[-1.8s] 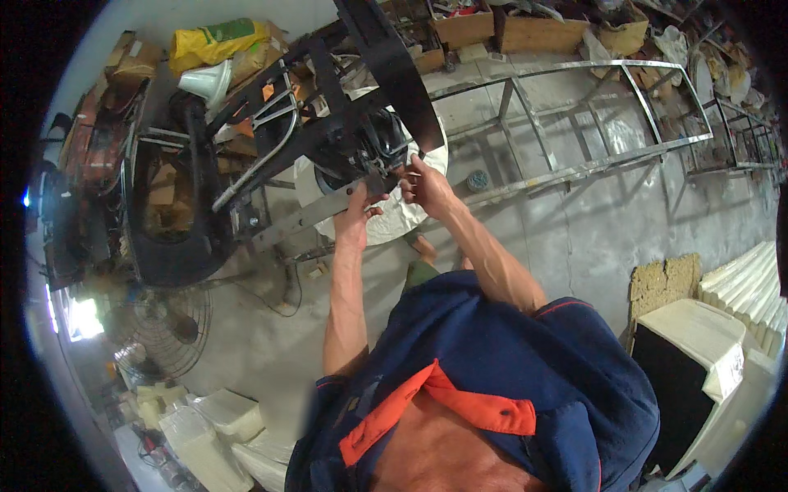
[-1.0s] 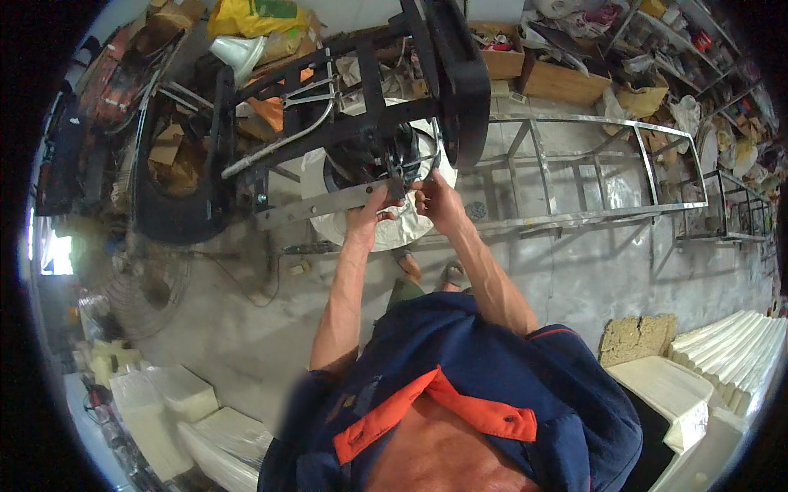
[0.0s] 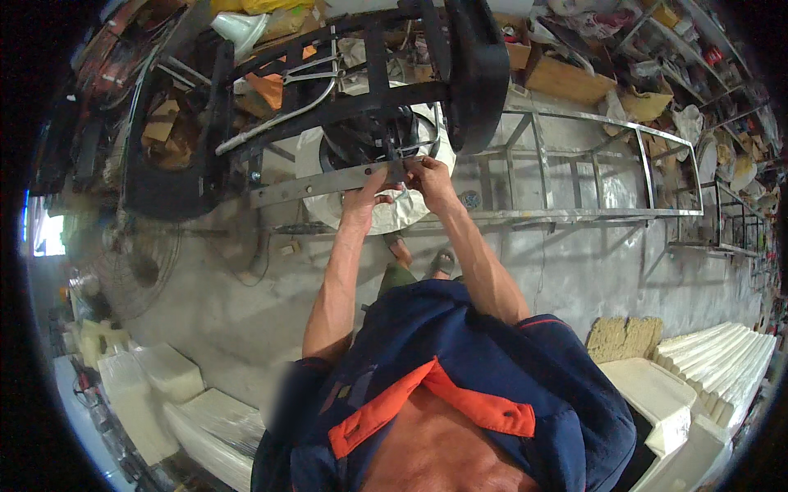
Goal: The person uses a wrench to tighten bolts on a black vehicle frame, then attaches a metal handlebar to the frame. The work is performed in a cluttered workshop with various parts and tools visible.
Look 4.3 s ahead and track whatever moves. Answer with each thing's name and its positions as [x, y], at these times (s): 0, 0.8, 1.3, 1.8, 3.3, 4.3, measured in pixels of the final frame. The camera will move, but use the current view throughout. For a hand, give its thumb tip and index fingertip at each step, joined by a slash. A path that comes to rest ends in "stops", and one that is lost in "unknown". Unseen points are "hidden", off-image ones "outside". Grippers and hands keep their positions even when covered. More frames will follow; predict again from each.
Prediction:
silver combination wrench: [310, 65] [310, 65] [310, 65] [310, 65] [303, 66] [369, 221]
silver combination wrench: [310, 77] [310, 77] [310, 77] [310, 77] [305, 73] [423, 201]
left hand: [383, 171]/[387, 167] [379, 171]/[387, 167] [380, 177]/[389, 172] [353, 272]/[352, 275] [326, 265]/[331, 265] [374, 198]/[369, 184]
right hand: [409, 162]/[406, 166] [406, 164]/[404, 170] [413, 167]/[413, 168] [421, 170]/[423, 165] [312, 71]/[315, 68] [419, 205]/[421, 207]

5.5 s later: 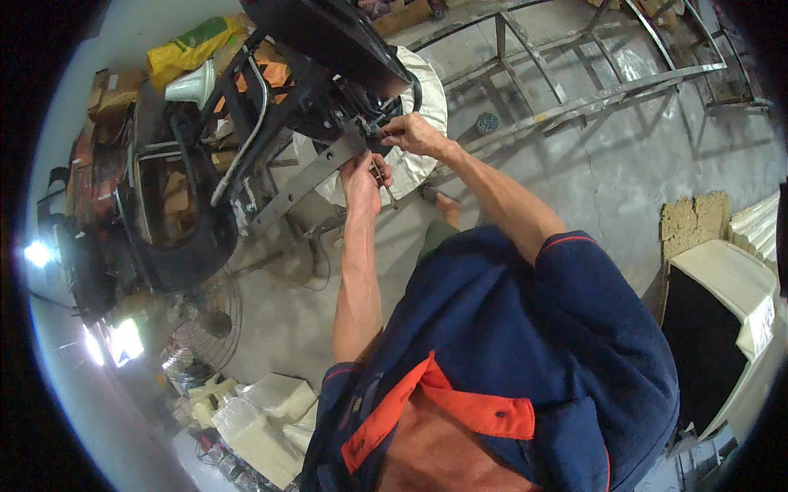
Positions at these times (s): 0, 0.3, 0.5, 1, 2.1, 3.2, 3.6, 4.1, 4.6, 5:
silver combination wrench: [396, 132] [388, 114] [394, 118] [413, 135] [403, 152] [398, 154] [396, 117] [396, 153] [396, 123] [385, 110]
right hand: [387, 141]/[383, 133] [381, 119]/[374, 111] [390, 132]/[388, 126] [407, 141]/[407, 136] [395, 151]/[403, 155] [393, 156]/[399, 159] [395, 124]/[390, 121] [393, 152]/[399, 154] [394, 131]/[389, 126] [388, 115]/[371, 109]

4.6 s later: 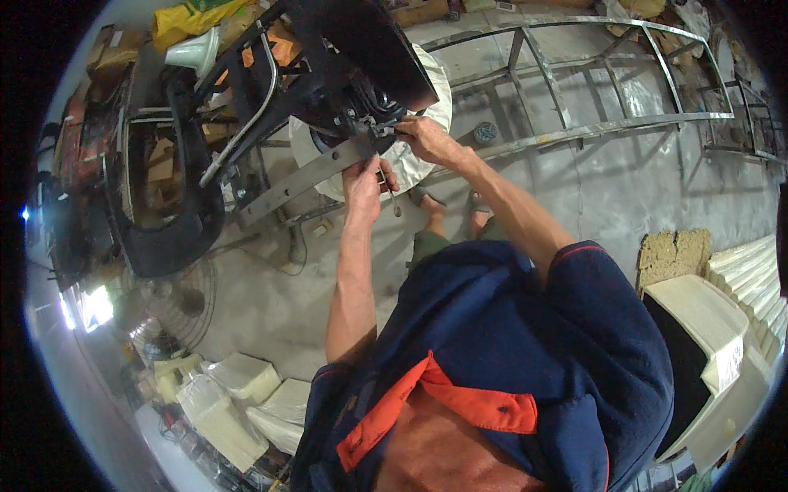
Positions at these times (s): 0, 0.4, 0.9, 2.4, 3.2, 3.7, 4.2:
silver combination wrench: [403, 128] [393, 114] [399, 160] [413, 158] [402, 161] [403, 139] [407, 148]
right hand: [400, 137]/[395, 130] [396, 119]/[380, 111] [396, 160]/[395, 158] [403, 161]/[406, 163] [395, 153]/[401, 157] [395, 148]/[399, 149] [400, 153]/[404, 151]

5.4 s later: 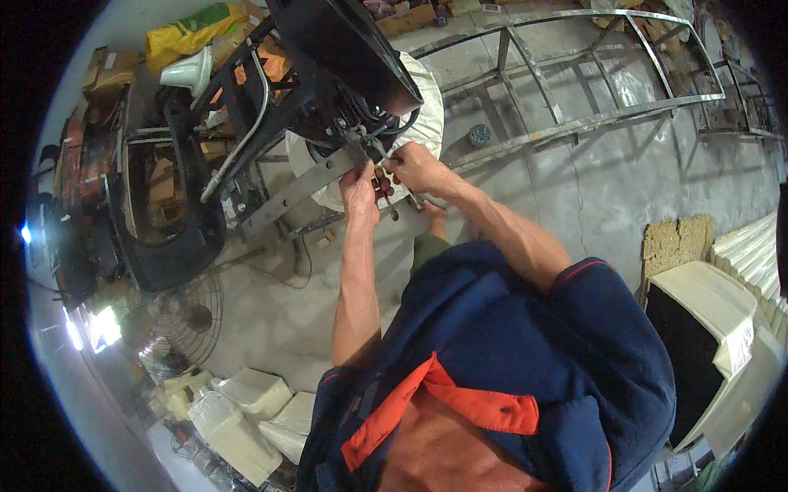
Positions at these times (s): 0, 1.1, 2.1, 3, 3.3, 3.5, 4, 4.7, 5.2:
silver combination wrench: [384, 192] hidden [369, 202] [383, 198] [382, 197] [381, 195] [379, 184] [388, 190] [381, 179]
silver combination wrench: [396, 173] [645, 394] [405, 158] [388, 171] [403, 171] [396, 162] [391, 155] [393, 161] [390, 166]
left hand: [371, 160]/[373, 160] [343, 134]/[351, 121] [367, 167]/[360, 161] [370, 164]/[375, 168] [371, 161]/[372, 161] [371, 162]/[369, 159] [374, 163]/[384, 168] stops
right hand: [387, 165]/[392, 171] [673, 375]/[608, 441] [405, 160]/[407, 158] [382, 160]/[388, 169] [399, 168]/[401, 177] [392, 162]/[392, 165] [384, 157]/[386, 157] [389, 162]/[392, 162] [385, 161]/[392, 162]

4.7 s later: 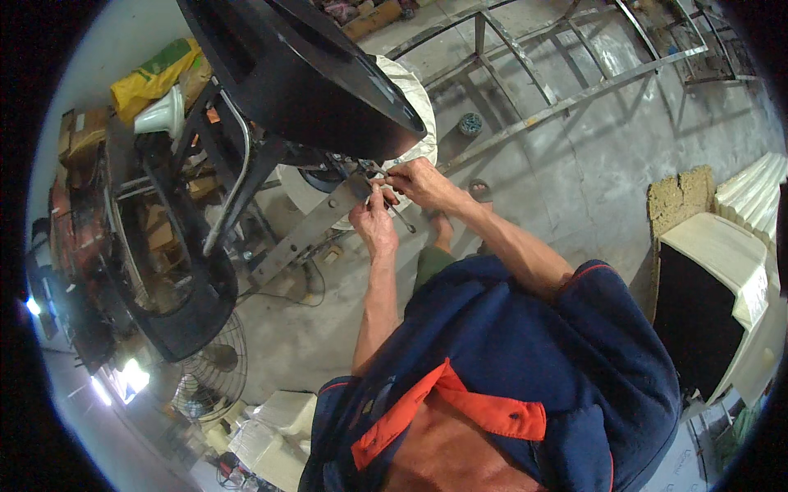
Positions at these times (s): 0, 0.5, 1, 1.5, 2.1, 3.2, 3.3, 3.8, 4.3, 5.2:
silver combination wrench: [396, 212] [386, 201] [390, 215] [355, 291] [358, 319] [407, 282] [406, 285] stops
silver combination wrench: [395, 180] [393, 186] [401, 214] [359, 295] [362, 322] hidden hidden hidden hidden hidden
small metal bolt: hidden hidden hidden hidden hidden [375, 151] [376, 152] [383, 144] [400, 134] [386, 147]
left hand: [376, 184]/[385, 184] [378, 186]/[387, 187] [386, 206]/[390, 210] [351, 270]/[353, 275] [363, 304]/[364, 311] [411, 271]/[410, 279] [407, 273]/[408, 280] [403, 274]/[405, 279] [410, 278]/[411, 288] [406, 276]/[408, 281]
right hand: [391, 182]/[394, 181] [388, 181]/[394, 181] [403, 222]/[408, 222] [405, 166]/[405, 163] [399, 157]/[402, 154] [391, 148]/[390, 141] [390, 149]/[388, 141] [390, 129]/[393, 148] [409, 122]/[399, 142] [394, 129]/[386, 155]

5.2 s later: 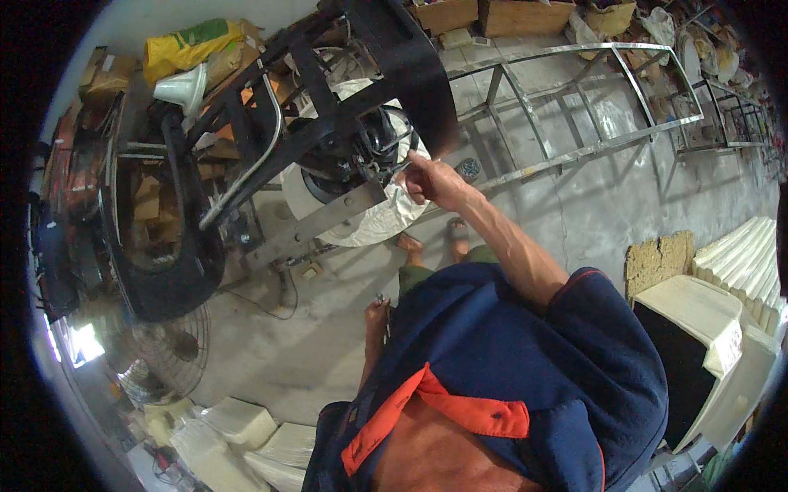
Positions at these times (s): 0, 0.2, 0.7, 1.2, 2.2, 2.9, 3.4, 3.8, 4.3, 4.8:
silver combination wrench: [384, 310] [383, 309] [383, 312] [382, 313] [385, 309] [366, 303] [364, 255] [373, 250] [381, 238] [384, 233]
silver combination wrench: hidden hidden hidden hidden hidden [370, 303] [368, 255] [377, 251] [385, 242] [392, 234]
small metal bolt: [401, 166] [402, 165] [393, 170] [383, 169] [371, 162] [368, 163] [367, 161] hidden hidden hidden
left hand: [388, 298]/[388, 304] [388, 297]/[387, 303] [386, 300]/[385, 306] [389, 301]/[386, 309] [388, 297]/[386, 306] [368, 285]/[369, 290] [371, 230]/[371, 231] [371, 218]/[371, 217] [375, 209]/[377, 211] [374, 203]/[371, 204]
right hand: [412, 152]/[399, 174] [412, 152]/[401, 177] [404, 153]/[400, 175] [384, 173]/[385, 173] [375, 162]/[377, 164] [371, 165]/[381, 165] [375, 163]/[386, 167] [379, 165]/[383, 160] [382, 167]/[380, 151] [393, 213]/[395, 211]

